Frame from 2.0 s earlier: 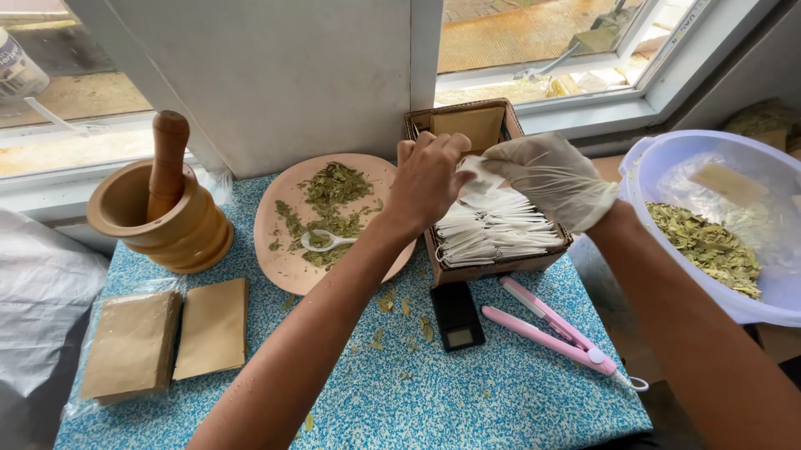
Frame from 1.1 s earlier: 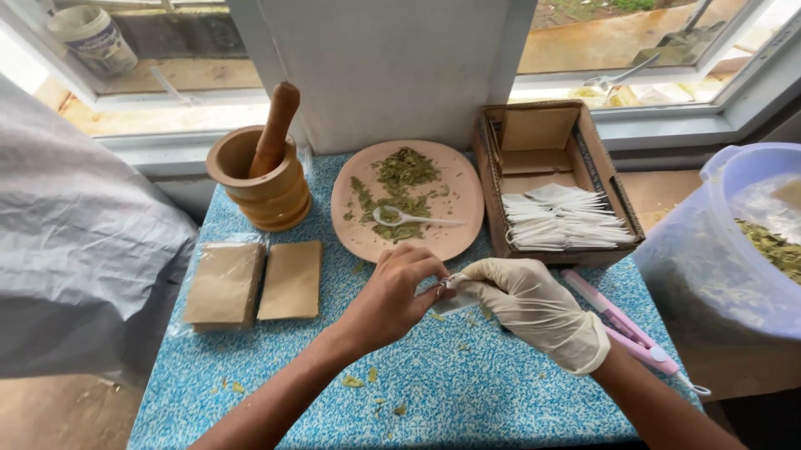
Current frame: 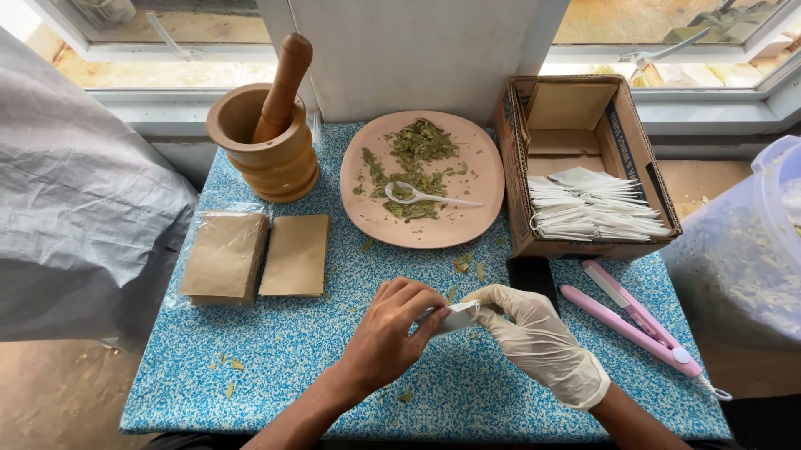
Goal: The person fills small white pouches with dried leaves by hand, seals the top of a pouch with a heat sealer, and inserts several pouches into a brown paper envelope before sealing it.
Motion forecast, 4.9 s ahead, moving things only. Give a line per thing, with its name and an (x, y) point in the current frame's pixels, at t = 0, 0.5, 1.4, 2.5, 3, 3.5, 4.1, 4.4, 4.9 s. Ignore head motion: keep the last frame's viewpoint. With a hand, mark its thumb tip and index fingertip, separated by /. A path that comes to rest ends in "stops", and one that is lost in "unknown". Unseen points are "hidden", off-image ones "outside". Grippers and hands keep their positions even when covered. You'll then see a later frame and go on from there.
small white pouch: (456, 318) (458, 314) (453, 315) (456, 336) (457, 331) stops
left hand: (447, 321)/(444, 310) (445, 317)/(442, 310) (447, 319)/(442, 314) (452, 343)/(441, 338) (454, 343)/(444, 336) (451, 332)/(450, 326) (448, 328)/(448, 319) stops
right hand: (470, 311)/(460, 311) (467, 311)/(466, 309) (474, 315)/(472, 306) (455, 347)/(463, 341) (458, 347)/(463, 338) (462, 332)/(461, 306) (464, 328)/(456, 320) (460, 340)/(456, 326) (467, 325)/(458, 318)

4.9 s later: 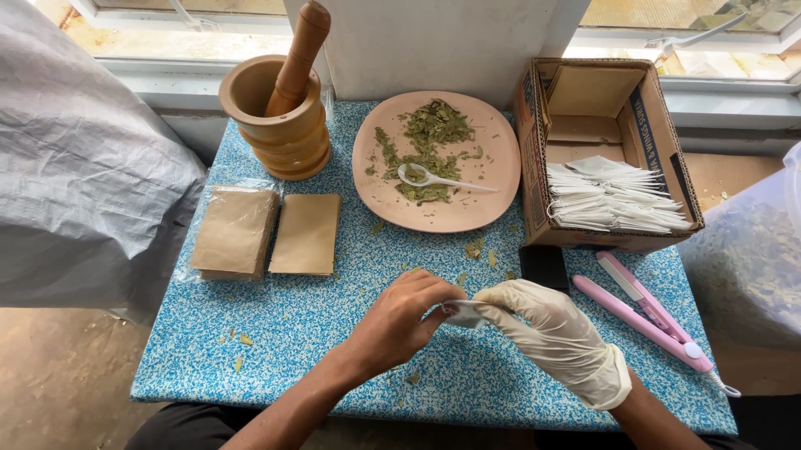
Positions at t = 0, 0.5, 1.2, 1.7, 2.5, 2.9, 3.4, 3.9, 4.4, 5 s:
left hand: (456, 316)/(463, 302) (456, 317)/(458, 308) (456, 309)/(462, 299) (452, 304)/(450, 299) (468, 318)/(467, 270) (444, 294)/(455, 277) (447, 300)/(464, 294) (447, 296)/(462, 290) (453, 291)/(467, 287) (448, 287)/(460, 295)
right hand: (480, 311)/(471, 303) (484, 320)/(474, 300) (479, 316)/(468, 305) (479, 322)/(486, 282) (487, 310)/(480, 304) (489, 298)/(481, 292) stops

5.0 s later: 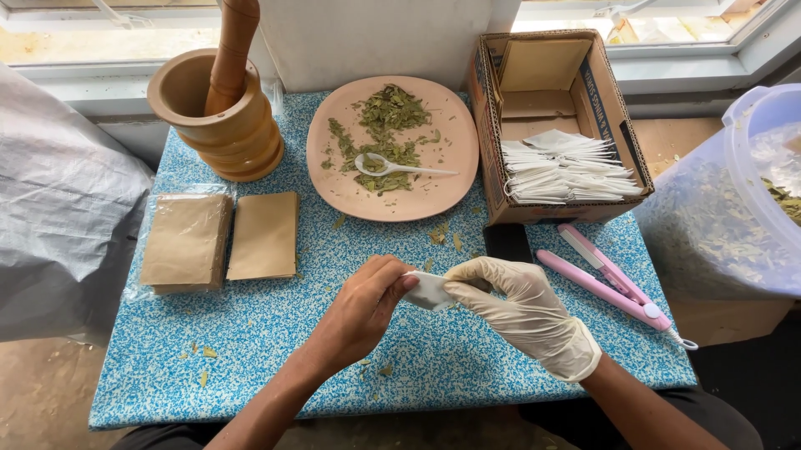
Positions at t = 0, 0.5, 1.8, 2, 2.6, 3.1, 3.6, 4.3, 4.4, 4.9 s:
small white pouch: (429, 290) (425, 277) (425, 281) (424, 280) (422, 280) (418, 274) (414, 273) stops
pink heat sealer: (606, 280) (606, 280) (592, 252) (556, 243) (482, 279) (473, 279) stops
left hand: (409, 276)/(423, 282) (403, 275)/(403, 273) (408, 281)/(406, 279) (407, 280)/(406, 278) (406, 278)/(404, 280) (406, 280)/(412, 278) (426, 299)/(430, 286) (405, 279)/(409, 272) (407, 280)/(411, 270) (408, 280)/(415, 267)
right hand: (445, 287)/(441, 280) (469, 302)/(469, 259) (573, 281)/(566, 229) (537, 269)/(517, 201) (470, 305)/(472, 254) (459, 304)/(463, 261) (450, 315)/(457, 260) (454, 303)/(461, 259) stops

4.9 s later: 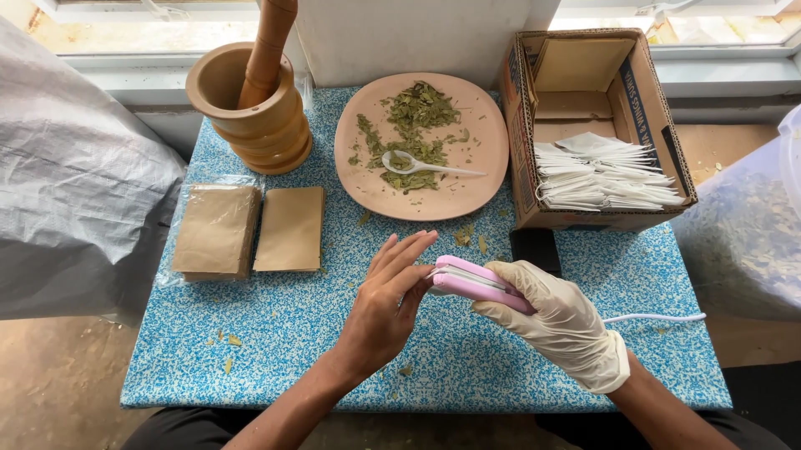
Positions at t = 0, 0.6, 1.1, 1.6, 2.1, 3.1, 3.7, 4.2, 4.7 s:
small white pouch: (434, 274) hidden hidden (443, 290) (446, 287) stops
right hand: (478, 309)/(488, 267) (478, 308)/(488, 273) (478, 307)/(492, 271) (479, 305)/(492, 272) (480, 288)/(481, 253) (484, 299)/(488, 263) stops

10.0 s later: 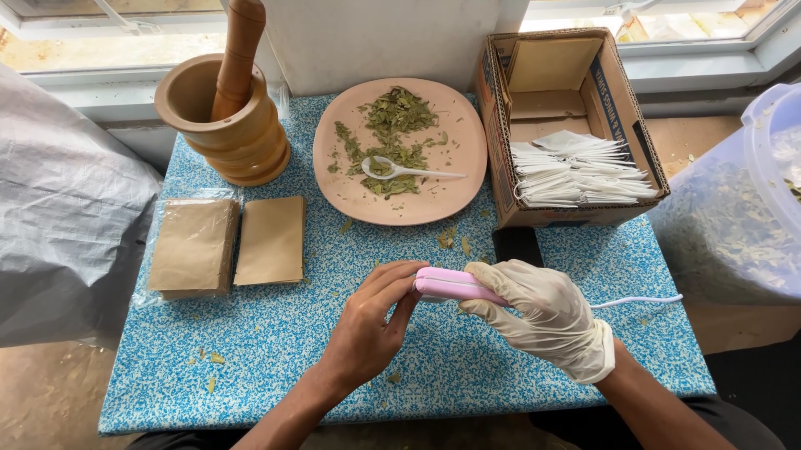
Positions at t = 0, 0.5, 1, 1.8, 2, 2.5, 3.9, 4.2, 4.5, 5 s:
small white pouch: (433, 299) (434, 300) (435, 300) (435, 301) (435, 300) (436, 300) (427, 276) (409, 266) (411, 270) (415, 272)
pink heat sealer: (476, 286) (476, 287) (477, 288) (477, 288) (477, 288) (477, 288) (490, 280) (529, 256) (557, 259) (600, 267)
left hand: (422, 297)/(428, 269) (422, 299)/(429, 270) (422, 299)/(430, 269) (424, 300)/(430, 271) (423, 301)/(431, 271) (422, 300)/(430, 272) (407, 284)/(416, 269) (389, 274)/(397, 255) (393, 279)/(400, 257) (399, 282)/(404, 260)
right hand: (464, 305)/(470, 268) (464, 308)/(471, 267) (464, 306)/(470, 269) (465, 305)/(471, 268) (465, 306)/(470, 268) (465, 308)/(471, 269) (471, 305)/(479, 253) (514, 280)/(524, 231) (544, 282)/(547, 231) (586, 287)/(581, 249)

